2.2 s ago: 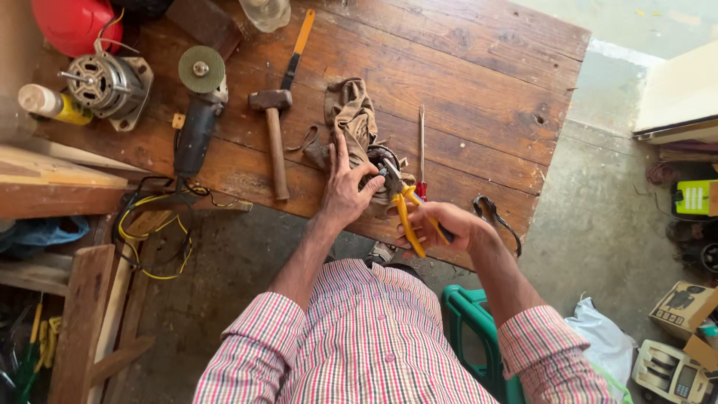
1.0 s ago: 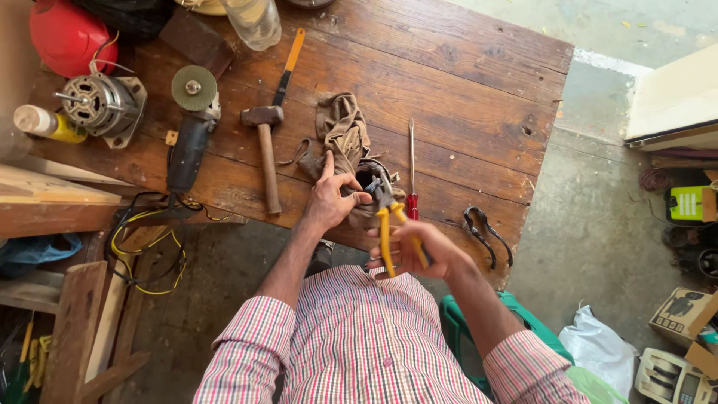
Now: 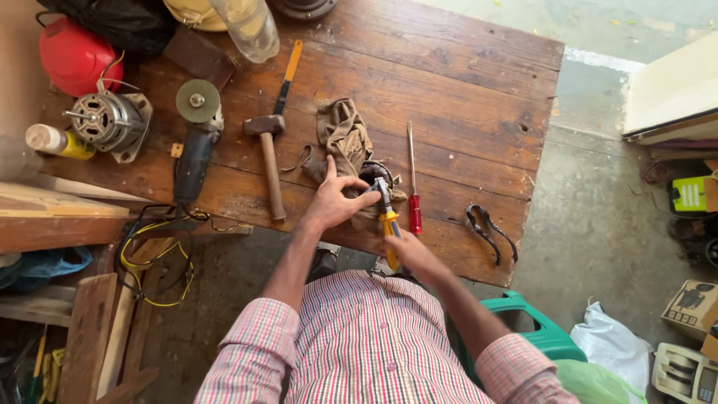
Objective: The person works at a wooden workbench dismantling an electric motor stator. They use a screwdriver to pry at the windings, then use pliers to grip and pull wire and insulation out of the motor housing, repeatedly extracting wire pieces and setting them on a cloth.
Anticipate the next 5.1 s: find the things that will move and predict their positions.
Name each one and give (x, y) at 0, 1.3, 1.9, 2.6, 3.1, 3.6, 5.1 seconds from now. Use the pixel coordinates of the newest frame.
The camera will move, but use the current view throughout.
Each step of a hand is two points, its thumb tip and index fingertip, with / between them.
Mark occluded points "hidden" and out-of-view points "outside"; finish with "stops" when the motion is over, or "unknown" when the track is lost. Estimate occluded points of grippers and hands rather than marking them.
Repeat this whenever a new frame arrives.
yellow-handled pliers: (388, 218) (394, 217) (392, 220) (395, 226) (443, 224) (439, 224) (436, 227)
left hand: (373, 200)/(366, 189) (367, 198)/(364, 191) (363, 199)/(359, 194) (378, 196)/(370, 187) (391, 185)/(373, 181) (377, 156)/(375, 167) (307, 207)/(316, 208)
right hand: (383, 237)/(380, 242) (394, 233)/(366, 240) (381, 235)/(380, 246) (391, 248)/(384, 238) (433, 238)/(446, 234) (446, 248)/(464, 232) (373, 236)/(373, 201)

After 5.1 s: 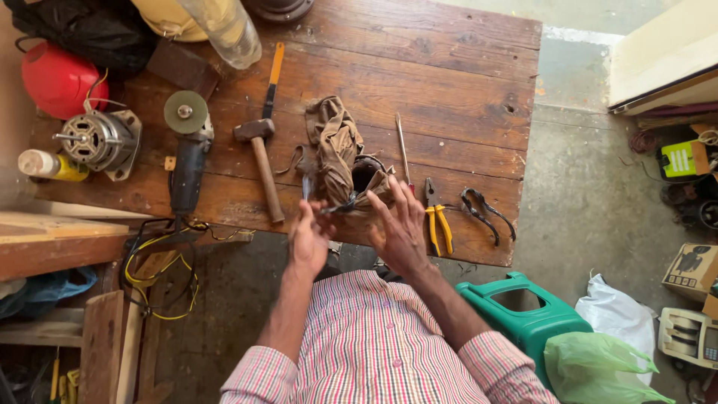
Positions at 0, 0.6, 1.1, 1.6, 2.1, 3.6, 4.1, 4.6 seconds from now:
brown cloth rag: (335, 146) (335, 147) (334, 145) (333, 150) (332, 149) (317, 141) (317, 166) (300, 205)
dark winding wire bundle: (342, 205) (340, 203) (341, 205) (345, 203) (346, 217) (326, 206) (312, 208) (312, 208)
left hand: (306, 205)/(315, 205) (331, 208)/(314, 222) (321, 218)/(324, 213) (332, 230)/(326, 209) (326, 221)/(334, 224) (310, 230)/(315, 219) (314, 162)/(309, 163) (276, 210)/(281, 215)
right hand: (373, 226)/(370, 192) (364, 222)/(367, 188) (367, 223)/(366, 189) (365, 224)/(367, 189) (366, 224)/(368, 189) (362, 225)/(373, 191) (355, 223)/(363, 214) (341, 260)/(342, 251)

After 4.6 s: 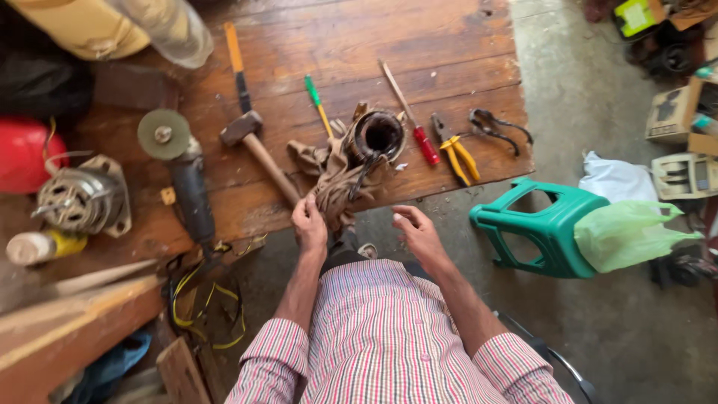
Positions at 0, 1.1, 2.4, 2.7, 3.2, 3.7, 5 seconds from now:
yellow-handled pliers: (452, 146) (452, 146) (452, 146) (452, 146) (452, 146) (452, 146) (459, 160)
brown cloth rag: (334, 180) (335, 271) (315, 239) (262, 168) (273, 131) (282, 126) (320, 152)
motor stator: (378, 136) (378, 136) (378, 136) (378, 136) (373, 140) (380, 134) (402, 121)
dark winding wire bundle: (359, 180) (359, 180) (359, 180) (359, 180) (377, 150) (395, 121) (373, 127)
left hand: (311, 193)/(316, 197) (312, 256)/(330, 248) (267, 238)/(284, 227) (262, 170)/(238, 157) (326, 125)/(321, 110) (385, 157)/(366, 91) (323, 154)/(297, 139)
right hand: (396, 216)/(391, 208) (359, 288)/(363, 264) (324, 294)/(315, 263) (370, 196)/(367, 169) (398, 103)/(399, 111) (394, 109)/(393, 111) (465, 172)/(466, 181)

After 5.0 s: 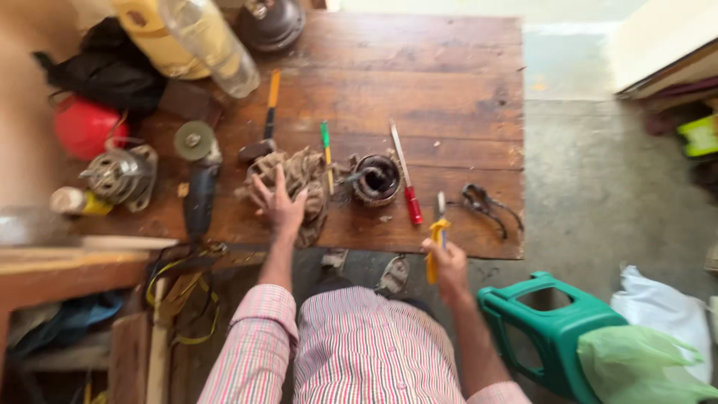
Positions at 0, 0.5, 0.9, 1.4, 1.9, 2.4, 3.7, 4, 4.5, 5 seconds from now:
yellow-handled pliers: (438, 230) (430, 254) (420, 248) (411, 237) (391, 226) (389, 217) (398, 220) (390, 230) (384, 240) (376, 238)
brown cloth rag: (294, 186) (304, 194) (306, 196) (304, 196) (299, 193) (303, 188) (329, 178) (334, 178) (328, 158) (328, 168)
left hand: (300, 189)/(282, 171) (367, 203)/(362, 194) (382, 201)/(381, 192) (381, 198)/(373, 193) (372, 200)/(368, 190) (368, 194)/(362, 163) (371, 157)/(366, 144) (383, 152)/(388, 140) (387, 142)/(380, 138) (386, 144)/(378, 139)
right hand: (429, 241)/(430, 250) (416, 271)/(417, 278) (404, 264)/(408, 274) (399, 256)/(396, 258) (403, 243)/(380, 239) (401, 235)/(382, 231) (391, 223)/(384, 241) (379, 237)/(373, 246) (370, 234)/(387, 225) (369, 239)/(355, 236)

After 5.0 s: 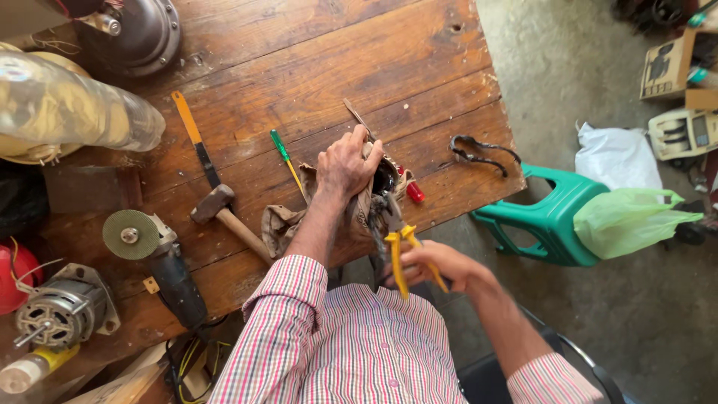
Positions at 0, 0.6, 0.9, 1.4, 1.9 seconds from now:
left hand: (379, 144)/(364, 139) (382, 144)/(364, 138) (381, 143)/(362, 123) (383, 213)/(378, 198) (386, 212)/(377, 198)
right hand: (407, 255)/(388, 253) (390, 251)/(399, 246) (394, 252)/(392, 237) (408, 242)/(401, 251) (400, 240)/(389, 245)

